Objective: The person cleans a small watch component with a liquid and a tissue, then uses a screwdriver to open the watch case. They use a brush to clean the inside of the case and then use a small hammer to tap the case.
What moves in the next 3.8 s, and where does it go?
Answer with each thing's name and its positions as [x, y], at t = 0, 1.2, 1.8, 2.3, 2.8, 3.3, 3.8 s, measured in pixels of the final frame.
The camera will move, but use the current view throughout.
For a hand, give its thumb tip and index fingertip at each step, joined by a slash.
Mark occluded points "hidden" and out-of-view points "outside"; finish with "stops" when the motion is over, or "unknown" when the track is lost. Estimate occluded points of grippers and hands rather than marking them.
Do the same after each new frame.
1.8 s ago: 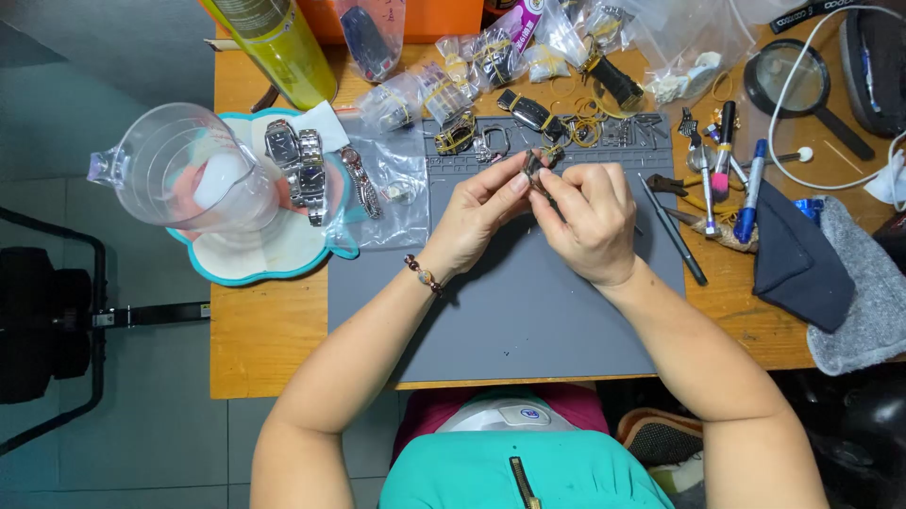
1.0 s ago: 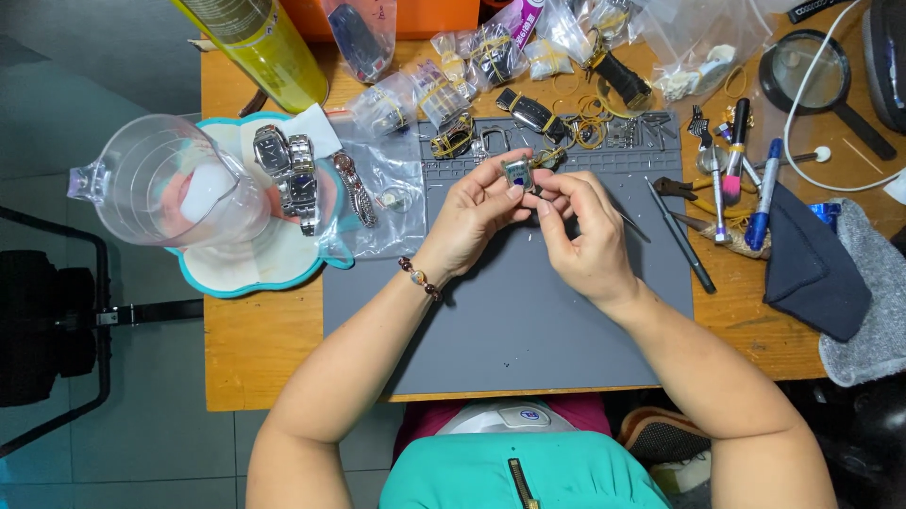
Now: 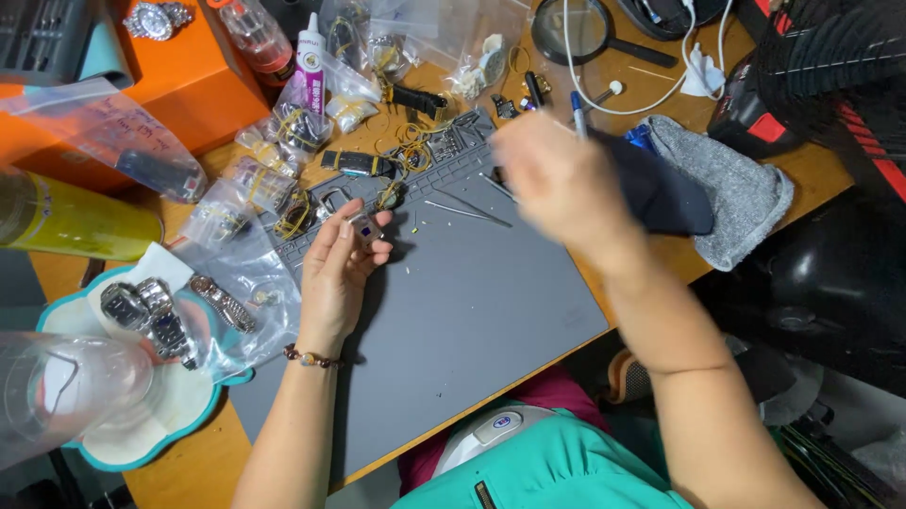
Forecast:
small square metal watch case: [367, 229] [362, 241] [334, 238] [310, 240] [329, 246] hidden hidden
white tissue: [701, 75] [399, 60] [392, 145] [366, 201] stops
white plastic bottle with green label: hidden outside outside outside [381, 28] [429, 89] [385, 270]
left hand: [346, 225]/[360, 203] [370, 242]/[386, 225] [337, 233]/[345, 219] [315, 240]/[314, 226] [345, 249]/[350, 241] [369, 268]/[288, 219] [389, 326]/[352, 260]
right hand: [507, 145]/[493, 150] [415, 75]/[401, 35] [404, 151]/[401, 133] [336, 61]/[380, 81] unknown

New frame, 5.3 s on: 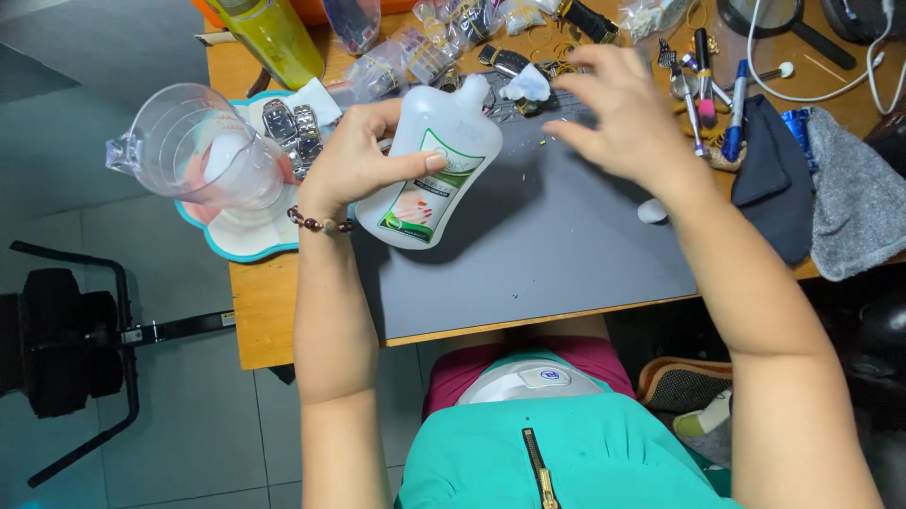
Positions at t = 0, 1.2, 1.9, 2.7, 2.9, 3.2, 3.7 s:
white tissue: [527, 83] [495, 163] [529, 139] hidden hidden hidden hidden
white plastic bottle with green label: [429, 167] [436, 216] [473, 199] [511, 142] [519, 146] [515, 150] [512, 149]
white bottle cap: [653, 211] [653, 211] [652, 212] [652, 214] [649, 152] hidden hidden
left hand: [444, 160]/[437, 143] [475, 213]/[444, 192] [499, 205]/[490, 154] [504, 168]/[500, 100] [510, 180]/[513, 108] stops
right hand: [549, 133]/[557, 92] [509, 164]/[492, 156] [557, 144]/[531, 138] [649, 228]/[655, 203] [651, 171]/[632, 142] [599, 132]/[561, 122] [565, 134]/[584, 98]

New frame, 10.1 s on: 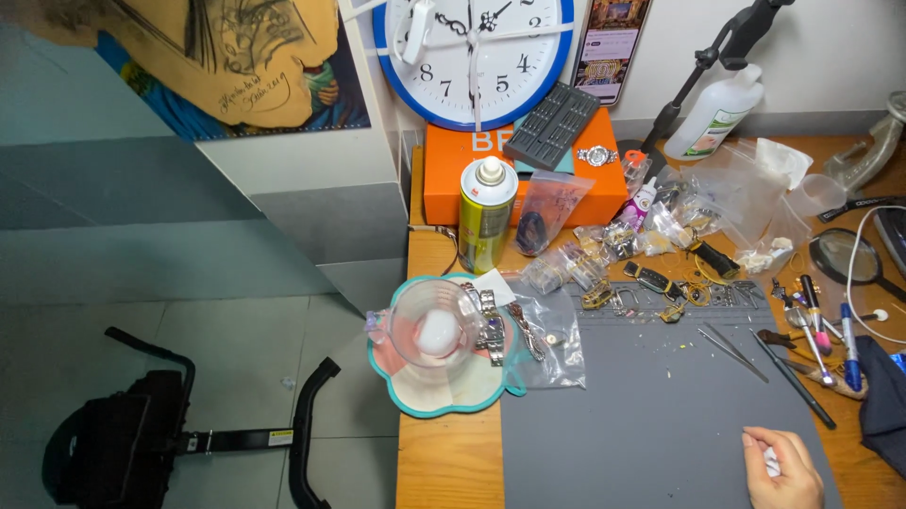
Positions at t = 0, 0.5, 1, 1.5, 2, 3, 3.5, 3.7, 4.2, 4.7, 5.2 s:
small square metal watch case: hidden hidden hidden hidden [665, 334] [649, 343] [652, 346] [651, 345] [658, 359] [659, 353] [657, 361]
white tissue: [772, 461] [791, 471] [789, 464] [790, 453] [774, 336] [684, 342] [698, 344] [682, 361] [671, 355] [697, 325] [666, 353]
right hand: [747, 435]/[746, 431] [775, 481]/[798, 465] [791, 462]/[799, 458] [792, 453]/[801, 444] [777, 341]/[780, 326] [692, 353]/[687, 332] [693, 358]/[694, 331] [678, 368]/[681, 355] [674, 358]/[676, 351] [703, 324]/[706, 320] [669, 356]/[670, 353]

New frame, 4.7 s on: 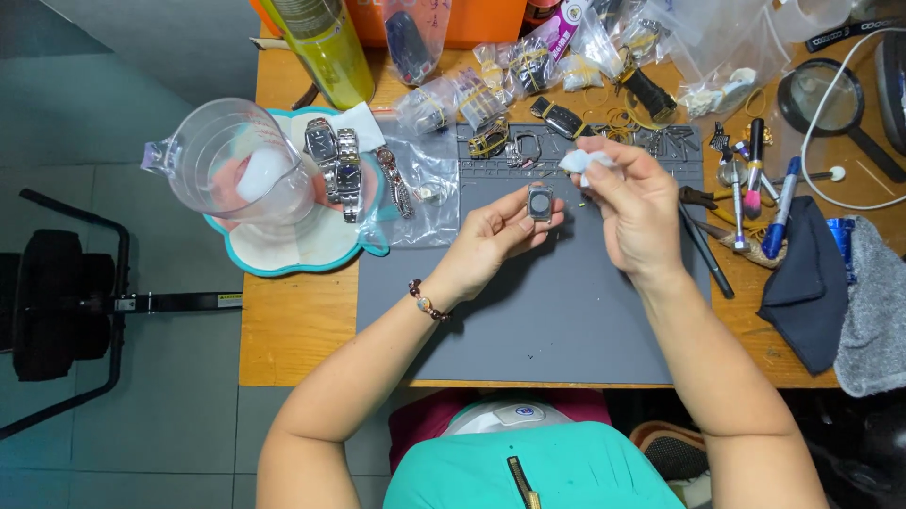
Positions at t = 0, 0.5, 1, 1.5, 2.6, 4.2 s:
white tissue: [583, 164] [535, 200] [534, 203] [540, 195] [447, 277] [527, 378]
left hand: [534, 219]/[545, 183] [538, 224]/[547, 188] [542, 229]/[553, 197] [532, 216]/[538, 184] [397, 149]/[411, 133] [477, 198]/[485, 196]
right hand: [589, 162]/[596, 158] [539, 204]/[539, 199] [545, 206]/[540, 203] [552, 200]/[554, 191] [464, 274]/[449, 275] [534, 377]/[530, 375]

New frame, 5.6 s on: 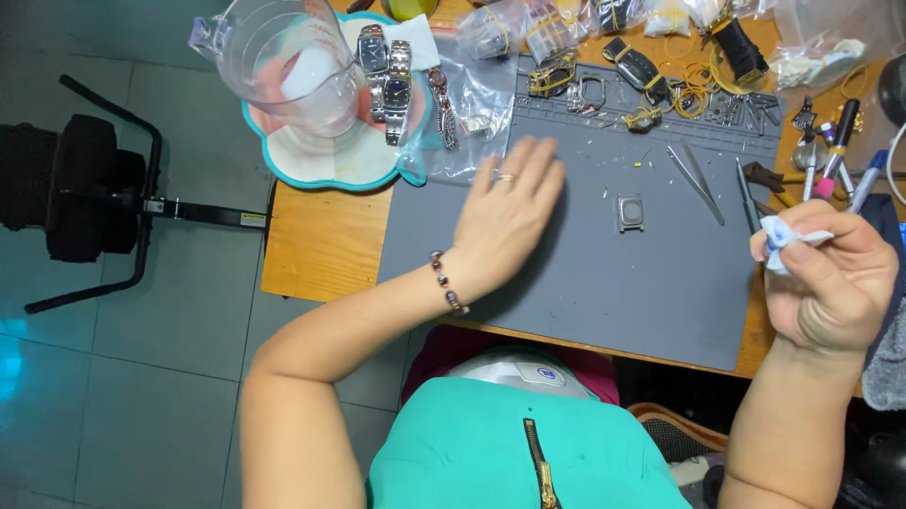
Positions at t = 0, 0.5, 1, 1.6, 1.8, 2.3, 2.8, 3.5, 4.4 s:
white tissue: [783, 242] [778, 228] [636, 151] [536, 62] [613, 119] [614, 196] [581, 219] [490, 264] [500, 244]
clear zip bag with a metal wristwatch: [459, 117] [456, 115] [463, 145] [476, 206] [478, 215] [483, 219] [471, 219] [456, 211] [466, 210]
small rubber-banded plastic packet of watch parts: [488, 33] [488, 33] [497, 68] hidden hidden hidden hidden hidden hidden
left hand: [534, 196]/[554, 167] [451, 178]/[479, 149] [473, 208]/[497, 185] [421, 291]/[440, 288] [405, 273]/[412, 265] [485, 259]/[503, 251] [469, 284]/[475, 270] [488, 302]/[488, 277] [483, 298]/[488, 277]
right hand: [788, 248]/[796, 239] [785, 232]/[795, 218] [633, 157]/[623, 137] [544, 63]/[551, 49] [609, 123]/[615, 112] [613, 199]/[613, 189] [612, 216]/[585, 217] [507, 259]/[503, 259] [513, 255]/[516, 253]

